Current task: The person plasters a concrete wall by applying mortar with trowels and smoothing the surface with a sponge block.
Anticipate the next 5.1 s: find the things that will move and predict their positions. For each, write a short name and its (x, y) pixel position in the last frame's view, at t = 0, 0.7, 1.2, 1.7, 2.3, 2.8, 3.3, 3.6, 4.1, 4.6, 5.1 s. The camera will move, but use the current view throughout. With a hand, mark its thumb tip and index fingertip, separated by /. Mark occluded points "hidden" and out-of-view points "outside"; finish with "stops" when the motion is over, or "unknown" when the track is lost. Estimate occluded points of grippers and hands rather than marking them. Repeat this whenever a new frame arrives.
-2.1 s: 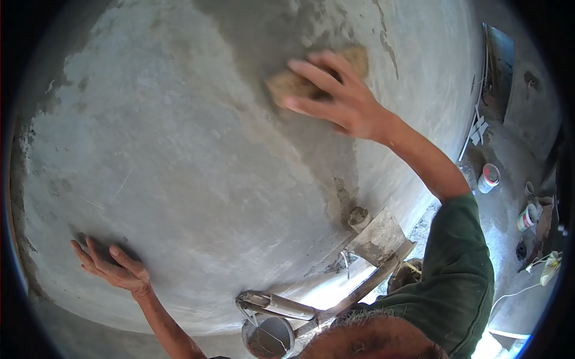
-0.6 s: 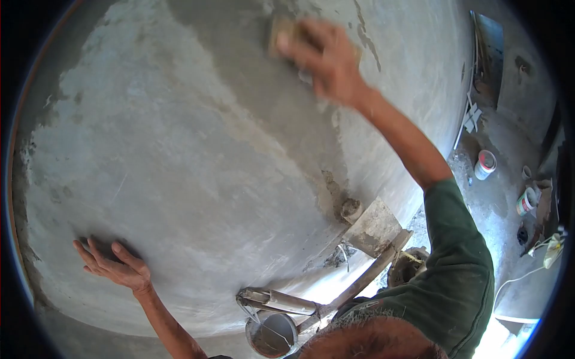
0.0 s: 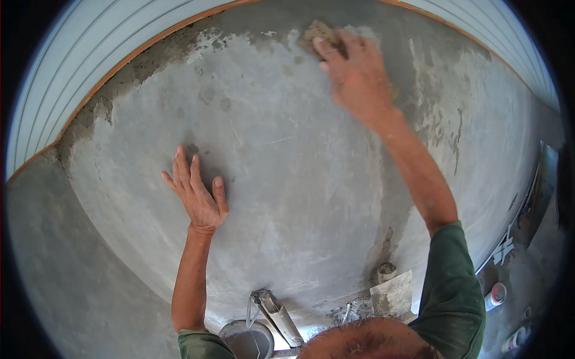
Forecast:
yellow-brown sponge block: (340, 54) (263, 34) (265, 38) (281, 77) (282, 21) (377, 20) (328, 26) (293, 20) (351, 78) (390, 134) (412, 174)
left hand: (214, 174)/(194, 151) (171, 240)/(151, 225) (152, 258)/(133, 244) (101, 283)/(82, 277) (83, 277)/(62, 267) stops
right hand: (331, 59)/(321, 37) (248, 44)/(227, 36) (258, 50)/(226, 46) (274, 86)/(244, 86) (266, 31)/(243, 14) (370, 37)/(354, 14) (329, 37)/(296, 17) (295, 36)/(258, 23) unknown

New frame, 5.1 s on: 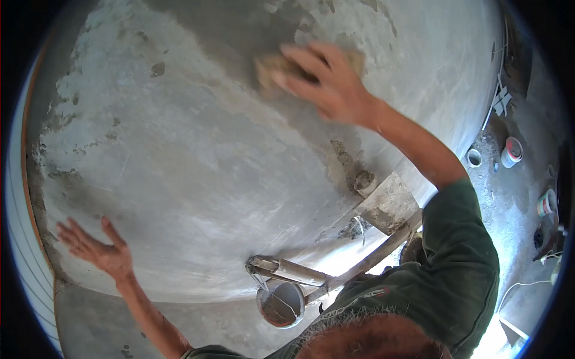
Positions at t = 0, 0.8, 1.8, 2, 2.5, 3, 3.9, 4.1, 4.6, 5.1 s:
yellow-brown sponge block: (309, 69) (358, 94) (313, 56) outside outside outside outside (308, 2) (311, 35) (397, 112)
left hand: (104, 218)/(70, 216) (277, 120)/(272, 75) (211, 153)/(182, 111) (159, 193)/(125, 163) unknown
right hand: (314, 62)/(284, 51) (350, 102)/(337, 94) (304, 55)/(282, 44) outside outside outside outside (219, 2)/outside (310, 43)/(288, 34) (376, 114)/(378, 101)

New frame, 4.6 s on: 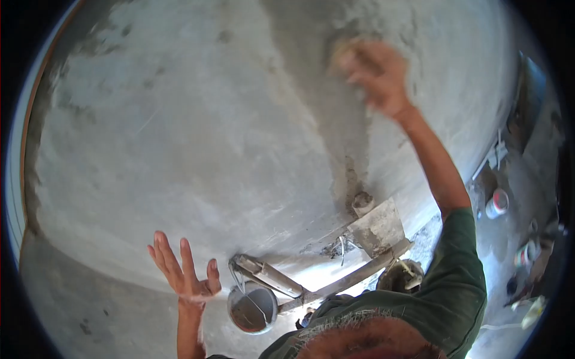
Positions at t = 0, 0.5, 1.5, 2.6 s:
yellow-brown sponge block: (359, 58) (409, 143) hidden hidden
left hand: (213, 254)/(189, 231) (183, 289)/(166, 286) (312, 327)/(308, 332) outside
right hand: (354, 64)/(342, 51) (390, 141)/(394, 130) (390, 285)/(390, 279) (328, 295)/(323, 288)

